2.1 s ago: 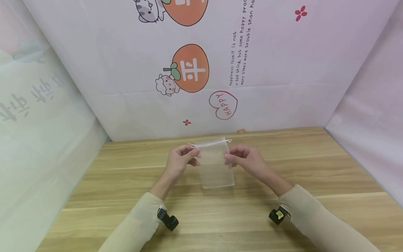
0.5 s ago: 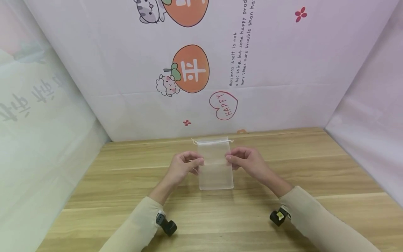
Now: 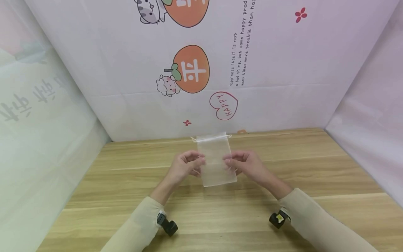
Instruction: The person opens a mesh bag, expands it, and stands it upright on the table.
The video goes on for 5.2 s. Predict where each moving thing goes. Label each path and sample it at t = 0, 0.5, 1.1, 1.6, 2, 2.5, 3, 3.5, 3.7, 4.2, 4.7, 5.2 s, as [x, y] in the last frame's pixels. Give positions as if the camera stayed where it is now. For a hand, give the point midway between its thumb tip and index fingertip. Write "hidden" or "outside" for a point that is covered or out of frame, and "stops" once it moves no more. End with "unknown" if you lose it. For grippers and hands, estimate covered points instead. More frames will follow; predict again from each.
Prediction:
translucent white mesh drawstring bag: [217, 160] [217, 159] [218, 158] [216, 157] [217, 158] [217, 161] [216, 162] [218, 164] [219, 164] [219, 170] stops
left hand: [209, 160] [212, 169] [212, 168] [211, 166] [212, 167] [212, 167] [200, 158] [195, 142] [201, 143] [211, 150] [212, 155] [212, 156]
right hand: [229, 161] [230, 161] [231, 160] [240, 155] [232, 167] [233, 167] [232, 158] [232, 150] [233, 150] [231, 155] [229, 158] [230, 154]

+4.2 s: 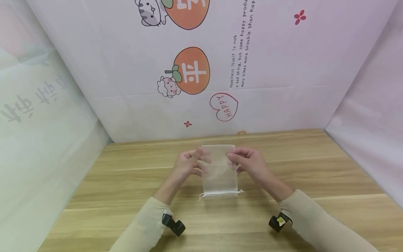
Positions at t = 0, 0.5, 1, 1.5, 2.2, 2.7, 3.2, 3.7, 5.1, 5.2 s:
left hand: [211, 151] [212, 155] [212, 156] [211, 156] [212, 157] [212, 157] [213, 158] [214, 157] [217, 161] [218, 161]
right hand: [231, 156] [229, 158] [230, 155] [230, 154] [230, 155] [230, 156] [230, 157] [226, 158] [224, 161] [224, 162]

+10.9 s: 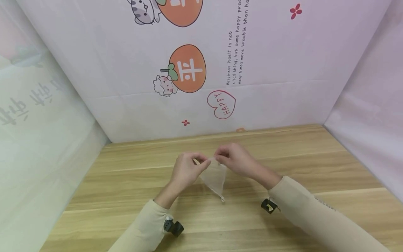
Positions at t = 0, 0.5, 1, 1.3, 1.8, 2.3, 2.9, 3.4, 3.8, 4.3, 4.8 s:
translucent white mesh drawstring bag: [215, 176] [214, 177] [215, 179] [215, 180] [213, 177] [212, 175] [210, 174] [210, 175] [210, 169] [208, 155] [208, 151]

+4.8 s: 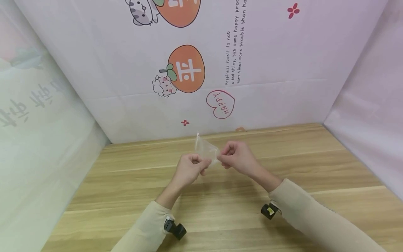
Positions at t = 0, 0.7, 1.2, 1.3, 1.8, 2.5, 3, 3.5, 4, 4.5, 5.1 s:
translucent white mesh drawstring bag: [207, 150] [206, 149] [207, 150] [208, 149] [208, 147] [208, 149] [210, 152] [209, 158] [211, 159] [211, 160] [214, 164]
left hand: [212, 165] [212, 162] [215, 164] [216, 164] [214, 164] [212, 160] [212, 162] [209, 155] stops

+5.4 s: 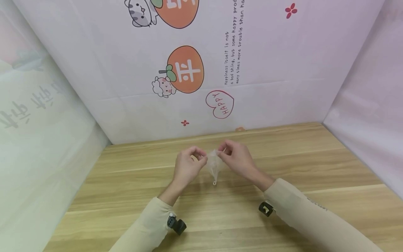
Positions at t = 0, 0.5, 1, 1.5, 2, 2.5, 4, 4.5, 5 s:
right hand: [222, 153] [218, 153] [219, 151] [215, 166] [216, 166] [214, 167] [216, 159] [217, 152] [215, 157]

